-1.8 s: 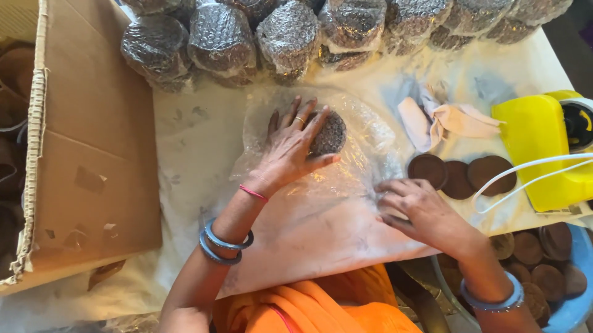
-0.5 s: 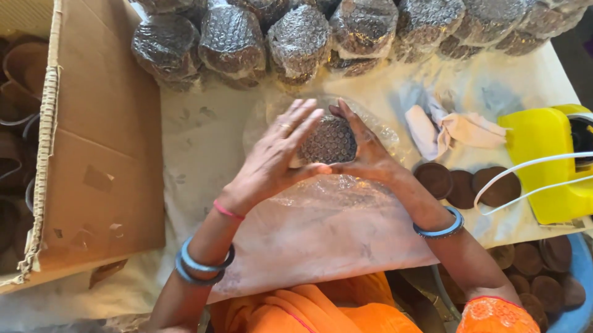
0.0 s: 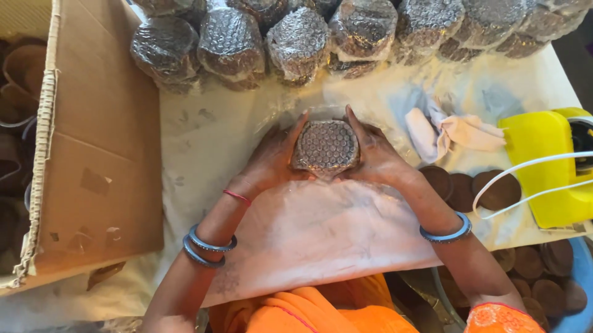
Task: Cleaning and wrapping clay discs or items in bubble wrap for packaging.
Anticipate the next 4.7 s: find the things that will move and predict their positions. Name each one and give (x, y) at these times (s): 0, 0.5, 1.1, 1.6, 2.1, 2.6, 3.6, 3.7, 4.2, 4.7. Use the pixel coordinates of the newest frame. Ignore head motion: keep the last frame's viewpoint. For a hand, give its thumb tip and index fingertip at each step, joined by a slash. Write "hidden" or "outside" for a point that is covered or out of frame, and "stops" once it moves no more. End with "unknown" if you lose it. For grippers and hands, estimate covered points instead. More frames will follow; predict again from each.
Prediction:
round brown clay pot: (326, 147) (326, 153) (312, 147) (312, 147) (312, 147) (312, 147) (321, 148) stops
clear bubble wrap sheet: (326, 150) (321, 148) (312, 149) (305, 148) (309, 145) (309, 143) (315, 148) (316, 148) (311, 145) (319, 148)
left hand: (312, 182)/(304, 110) (300, 148)/(298, 124) (282, 161)/(274, 128) (241, 145)/(241, 141) (254, 150)/(219, 128) (225, 134)/(225, 135) (307, 168)/(314, 152) (308, 170)/(313, 162) (313, 168)/(317, 156) (319, 153)/(321, 131)
right hand: (337, 182)/(351, 104) (351, 143)/(349, 125) (354, 157)/(357, 119) (393, 132)/(382, 120) (415, 131)/(403, 108) (413, 128)/(404, 109) (361, 133)/(365, 101) (333, 127)/(337, 95) (334, 129)/(328, 122) (342, 156)/(334, 141)

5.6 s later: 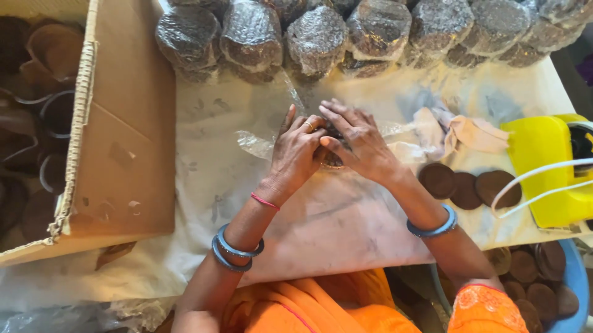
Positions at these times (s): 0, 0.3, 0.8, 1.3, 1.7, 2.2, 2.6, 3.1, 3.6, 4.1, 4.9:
clear bubble wrap sheet: (328, 142) (325, 145) (330, 145) (330, 142) (329, 140) (323, 142) (321, 143) (315, 144) (312, 144) (309, 139) (343, 142)
left hand: (325, 145)/(327, 134) (314, 161)/(311, 120) (299, 124)/(297, 117) (314, 170)/(316, 147) (320, 167)/(322, 144) (272, 135)/(259, 115) (254, 133)/(250, 117) (245, 126)/(249, 128) (247, 124)/(227, 113) (277, 118)/(267, 103) (334, 153)/(336, 131)
right hand: (324, 141)/(324, 110) (322, 146)/(322, 116) (321, 145)/(319, 125) (325, 140)/(321, 124) (332, 140)/(319, 123) (328, 138)/(319, 112) (328, 140)/(319, 118) (327, 140)/(318, 120) (328, 140)/(317, 122) (328, 140)/(318, 121) (331, 142)/(341, 99)

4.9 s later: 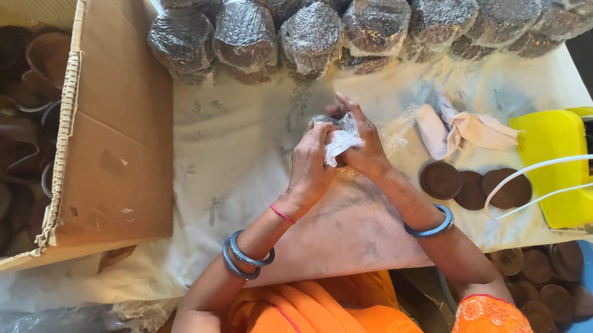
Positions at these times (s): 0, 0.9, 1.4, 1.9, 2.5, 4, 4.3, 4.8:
round brown clay pot: (335, 143) (333, 148) (329, 146) (331, 147) (334, 144) (330, 139) (334, 141) (319, 137)
left hand: (332, 151)/(332, 128) (326, 150)/(317, 152) (341, 165)/(339, 152) (339, 153)/(328, 114) (340, 152)/(340, 119) (350, 151)/(353, 121) (347, 178)/(359, 119) (339, 165)/(341, 109)
right hand: (329, 140)/(338, 94) (349, 136)/(337, 136) (339, 153)/(329, 119) (345, 137)/(341, 120) (344, 134)/(358, 132) (405, 132)/(393, 117) (369, 145)/(362, 126) (365, 144)/(356, 139)

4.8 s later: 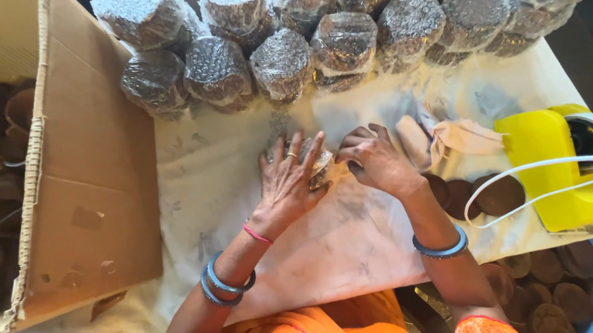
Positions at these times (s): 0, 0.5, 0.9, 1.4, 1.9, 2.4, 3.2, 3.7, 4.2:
left hand: (326, 189)/(321, 134) (320, 166)/(324, 143) (318, 167)/(320, 139) (317, 169)/(316, 140) (324, 171)/(318, 141) (324, 172)/(315, 142) (324, 171)/(315, 136) (320, 170)/(316, 137) (324, 173)/(309, 136)
right hand: (350, 166)/(341, 162) (354, 154)/(361, 140) (343, 144)/(349, 137) (347, 140)/(345, 125) (337, 170)/(332, 153) (353, 151)/(357, 138) (355, 151)/(352, 129) (339, 146)/(337, 125) (323, 147)/(322, 128)

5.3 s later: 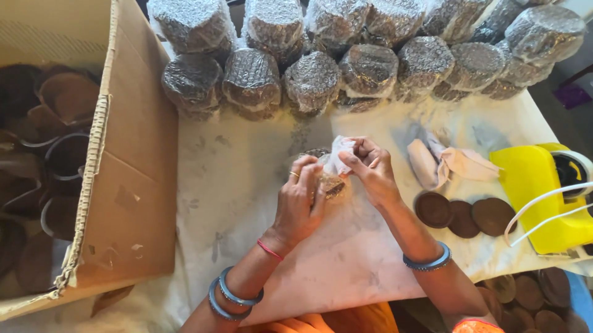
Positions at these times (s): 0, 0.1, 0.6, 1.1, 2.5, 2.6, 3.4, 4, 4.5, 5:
round brown clay pot: (321, 174) (319, 176) (314, 177) (317, 176) (315, 176) (318, 176) (311, 178) (324, 174) (333, 172) (332, 169)
clear bubble wrap sheet: (330, 168) (322, 171) (314, 177) (317, 175) (315, 176) (318, 176) (311, 178) (324, 174) (333, 172) (332, 169)
left hand: (322, 186)/(319, 167) (317, 179)/(311, 156) (316, 169)/(310, 152) (310, 168)/(306, 171) (314, 169)/(285, 148) (316, 169)/(289, 147) (309, 173)/(298, 148) (339, 197)/(313, 156) (348, 192)/(324, 152) (343, 183)/(319, 144)
right hand: (343, 153)/(342, 142) (348, 150)/(338, 147) (330, 174)/(322, 156) (327, 176)/(321, 161) (330, 167)/(329, 142) (332, 165)/(329, 145) (323, 171)/(311, 158) (327, 166)/(330, 144) (333, 159)/(335, 146) (331, 155)/(337, 142)

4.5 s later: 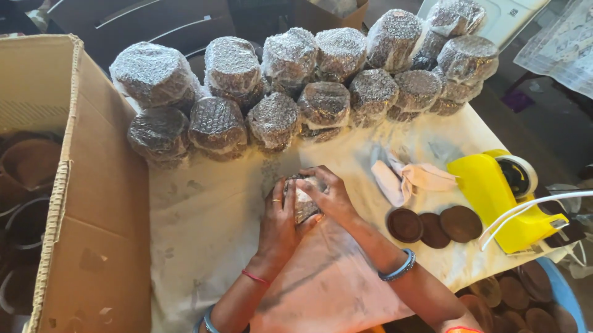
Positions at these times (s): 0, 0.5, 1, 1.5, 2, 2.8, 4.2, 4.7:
left hand: (319, 216)/(291, 181) (313, 208)/(285, 174) (317, 215)/(290, 176) (313, 208)/(296, 181) (307, 204)/(296, 184) (314, 211)/(298, 181) (315, 213)/(304, 186) (318, 214)/(305, 190)
right hand: (301, 186)/(302, 173) (298, 183)/(302, 169) (300, 184)/(302, 171) (303, 185)/(305, 172) (303, 187)/(304, 174) (303, 187)/(303, 169) (313, 179)/(308, 166) (314, 184)/(311, 177)

